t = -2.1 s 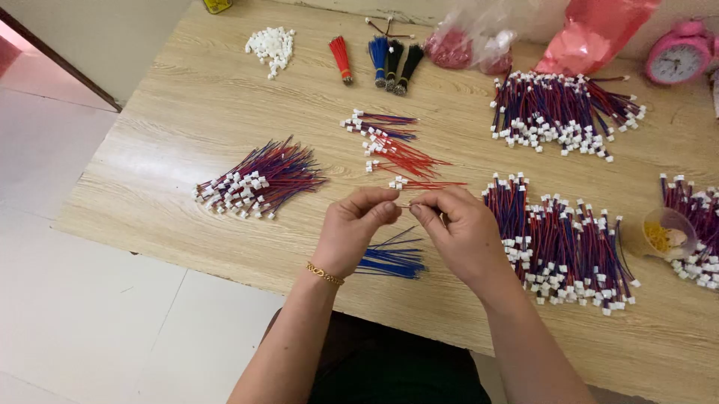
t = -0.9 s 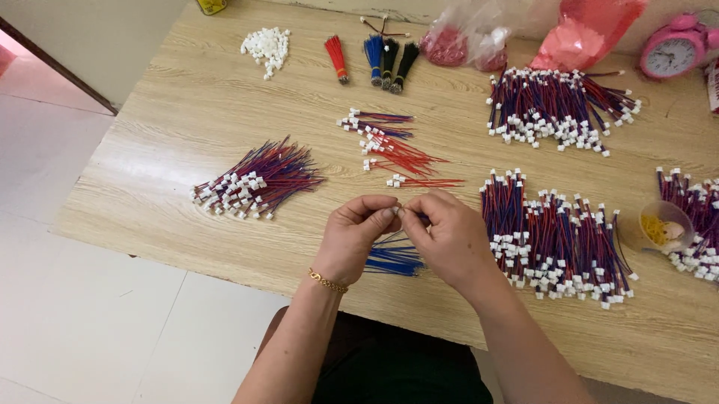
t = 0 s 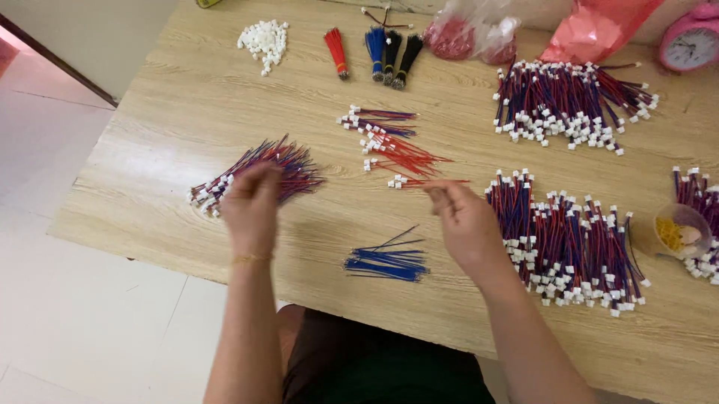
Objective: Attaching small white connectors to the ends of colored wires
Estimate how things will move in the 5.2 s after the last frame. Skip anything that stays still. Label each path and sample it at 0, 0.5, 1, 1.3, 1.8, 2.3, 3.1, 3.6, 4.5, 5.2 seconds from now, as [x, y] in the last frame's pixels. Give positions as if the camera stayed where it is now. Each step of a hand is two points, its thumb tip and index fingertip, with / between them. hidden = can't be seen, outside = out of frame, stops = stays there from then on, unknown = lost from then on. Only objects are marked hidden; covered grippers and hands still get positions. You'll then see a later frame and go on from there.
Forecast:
red wire with white connector: [386, 168] [386, 164] [364, 179] [389, 215] [395, 220] [398, 224] [401, 227] [400, 226] hidden hidden
small bunch of blue wires: hidden hidden hidden hidden hidden hidden hidden hidden [365, 257] [402, 223]
left hand: [278, 171]/[276, 165] [376, 174]/[372, 165] [359, 186]/[361, 177] [381, 210]/[390, 199] [387, 214]/[391, 200] [391, 216]/[396, 202] [390, 221]/[396, 206] [396, 221]/[400, 208] [286, 195]/[284, 179] [374, 208]/[397, 187]
right hand: [436, 197]/[422, 193] [429, 192]/[427, 194] [417, 204]/[413, 202] [405, 215]/[403, 210] [414, 214]/[413, 213] [410, 220]/[411, 222] [410, 227]/[412, 229] [405, 224]/[408, 228] [370, 263]/[380, 258] [378, 233]/[377, 232]

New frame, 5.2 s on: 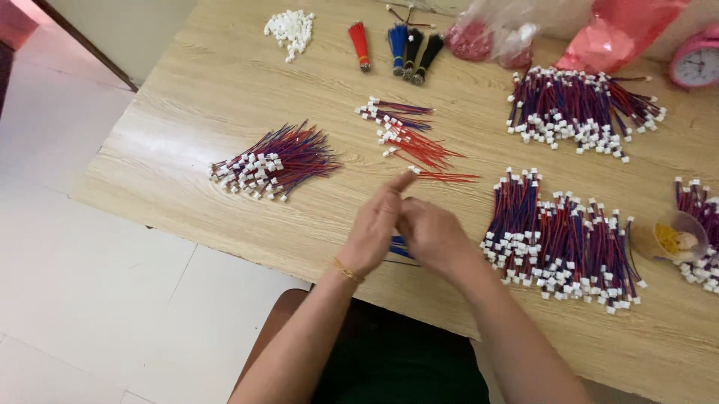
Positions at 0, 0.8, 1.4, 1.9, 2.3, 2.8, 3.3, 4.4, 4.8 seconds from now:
small bunch of blue wires: [414, 212] [471, 166] [444, 164] [427, 158] [423, 173] [426, 170] [420, 179] [425, 155] [472, 148]
red wire with white connector: hidden [403, 154] [409, 156] [404, 172] [392, 174] [397, 173] [396, 178] [384, 172] [267, 156]
left hand: [393, 190]/[415, 174] [393, 153]/[386, 149] [410, 167]/[413, 162] [388, 168]/[397, 164] [380, 177]/[387, 162] [385, 178]/[387, 161] [384, 183]/[384, 165] [363, 171]/[359, 157] [261, 158]/[248, 139]
right hand: [393, 218]/[390, 217] [465, 169]/[459, 171] [428, 166]/[424, 163] [416, 159]/[409, 166] [401, 176]/[401, 175] [414, 168]/[410, 166] [409, 182]/[406, 181] [423, 172]/[412, 178] [470, 151]/[460, 158]

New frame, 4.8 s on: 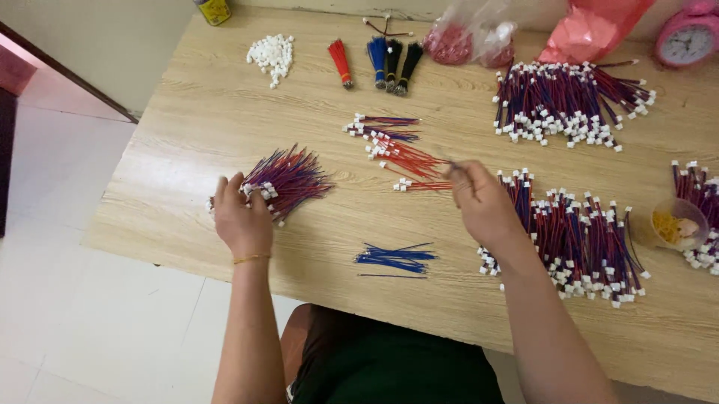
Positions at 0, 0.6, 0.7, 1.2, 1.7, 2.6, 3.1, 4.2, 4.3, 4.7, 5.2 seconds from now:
small bunch of blue wires: [455, 167] [424, 192] [432, 186] [450, 179] [430, 193] [435, 199] [430, 198] [442, 167] [475, 153] [455, 177] [456, 186]
red wire with white connector: [401, 173] [404, 172] [404, 171] [403, 171] [420, 192] [410, 201] [406, 199] [379, 184] [335, 175] hidden hidden
left hand: [255, 193]/[240, 177] [391, 173]/[413, 161] [383, 170]/[380, 156] [390, 173]/[386, 167] [407, 195]/[407, 186] [393, 201]/[400, 193] [389, 201]/[395, 192] [353, 187]/[355, 179] [306, 183]/[307, 176] [349, 185]/[351, 176] [402, 191]/[399, 187]
right hand: [453, 172]/[445, 177] [429, 193]/[420, 197] [436, 192]/[429, 191] [450, 183]/[443, 183] [427, 198]/[420, 197] [418, 205]/[417, 199] [413, 205]/[414, 203] [434, 172]/[426, 177] [464, 162]/[455, 169] [453, 180]/[455, 180] [456, 191]/[453, 189]

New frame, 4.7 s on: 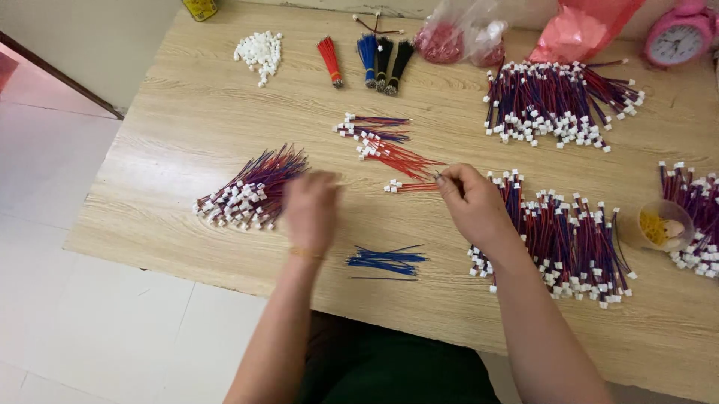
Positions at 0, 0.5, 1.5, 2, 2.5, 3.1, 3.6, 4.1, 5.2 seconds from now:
small bunch of blue wires: [443, 178] [444, 187] [411, 200] [403, 205] [405, 203] [393, 200] [431, 175] [419, 193] [400, 197]
red wire with white connector: [416, 185] [409, 190] [397, 192] [380, 208] [383, 206] [375, 202] [281, 184] hidden hidden
red wire with white connector: hidden hidden hidden hidden hidden hidden [393, 195] [397, 189] [371, 196]
left hand: [336, 186]/[338, 177] [391, 191]/[387, 187] [379, 203]/[377, 191] [371, 196]/[380, 194] [373, 195]/[382, 193] [377, 200]/[379, 197] [281, 190]/[275, 177] [379, 192]/[378, 190] [351, 204]/[354, 202]
right hand: [440, 182]/[442, 181] [443, 193]/[441, 191] [397, 203]/[398, 197] [392, 210]/[394, 208] [393, 209]/[397, 207] [384, 204]/[391, 207] [424, 177]/[422, 177] [416, 194]/[415, 196] [400, 200]/[396, 197]

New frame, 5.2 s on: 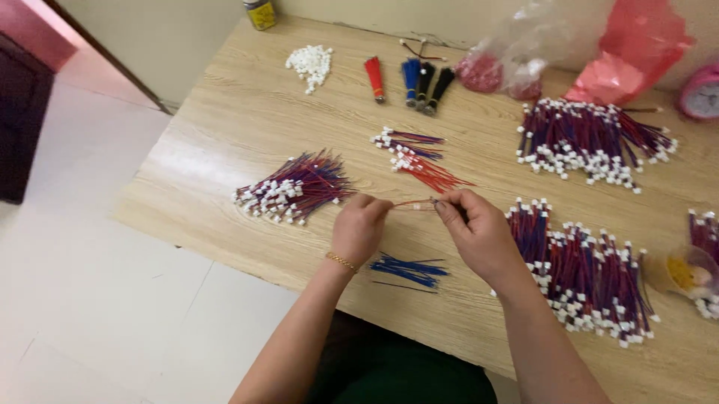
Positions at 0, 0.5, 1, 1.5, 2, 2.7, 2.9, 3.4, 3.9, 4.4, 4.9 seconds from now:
small bunch of blue wires: [442, 205] [435, 211] [438, 213] [456, 209] [440, 210] [439, 214] [437, 215] [442, 212] [444, 209] [453, 212] [453, 213]
red wire with white connector: [409, 203] [406, 217] [406, 217] [406, 217] [406, 217] [422, 213] [429, 215] [430, 216] [429, 213] stops
left hand: [387, 210]/[390, 208] [331, 201]/[326, 198] [291, 191]/[286, 178] [304, 150]/[307, 154] [331, 177]/[335, 169] [410, 218]/[416, 208] [422, 218]/[425, 212] [422, 216]/[424, 214] [419, 212]/[423, 209] [419, 210]/[422, 208] [415, 211]/[415, 196]
right hand: [442, 208]/[437, 205] [440, 215]/[434, 215] [437, 217]/[436, 218] [457, 210]/[455, 212] [441, 214]/[437, 211] [439, 218]/[433, 215] [437, 219]/[432, 215] [438, 218]/[435, 218] [438, 214]/[433, 208] stops

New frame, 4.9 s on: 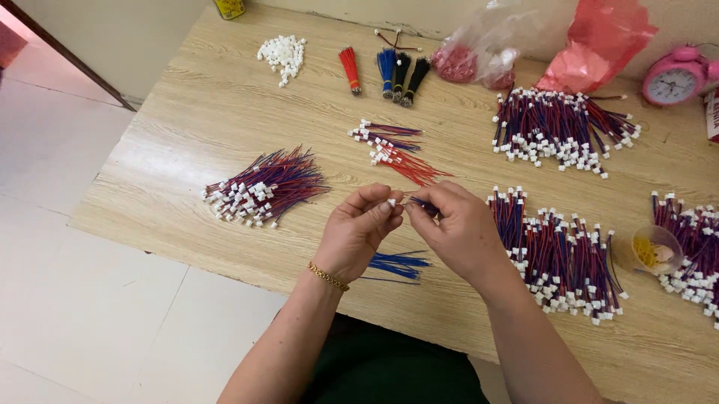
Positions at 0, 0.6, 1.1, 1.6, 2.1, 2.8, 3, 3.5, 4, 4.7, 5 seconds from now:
small bunch of blue wires: [426, 206] [422, 211] [443, 186] [412, 201] [413, 199] [418, 212] [418, 211] hidden hidden hidden hidden
red wire with white connector: [400, 203] [402, 206] [307, 192] hidden hidden hidden hidden hidden hidden hidden hidden
red wire with white connector: [397, 192] [397, 192] [397, 192] [394, 192] [399, 196] [435, 249] [438, 248] [394, 210] [391, 209] hidden hidden
left hand: [389, 205]/[388, 191] [394, 209]/[393, 198] [288, 196]/[285, 186] [373, 205]/[367, 189] [391, 204]/[388, 189] [399, 215]/[396, 198] [400, 217]/[394, 200] [389, 215]/[382, 202] [384, 213]/[384, 209] [349, 203]/[350, 188] [391, 199]/[389, 197]
right hand: [407, 206]/[409, 204] [405, 206]/[406, 207] [431, 185]/[433, 196] [412, 206]/[409, 201] [411, 203]/[410, 204] [414, 215]/[414, 218] [413, 216]/[416, 218] [398, 214]/[399, 217] [395, 210]/[392, 213] [424, 209]/[421, 204] [426, 206]/[423, 205]

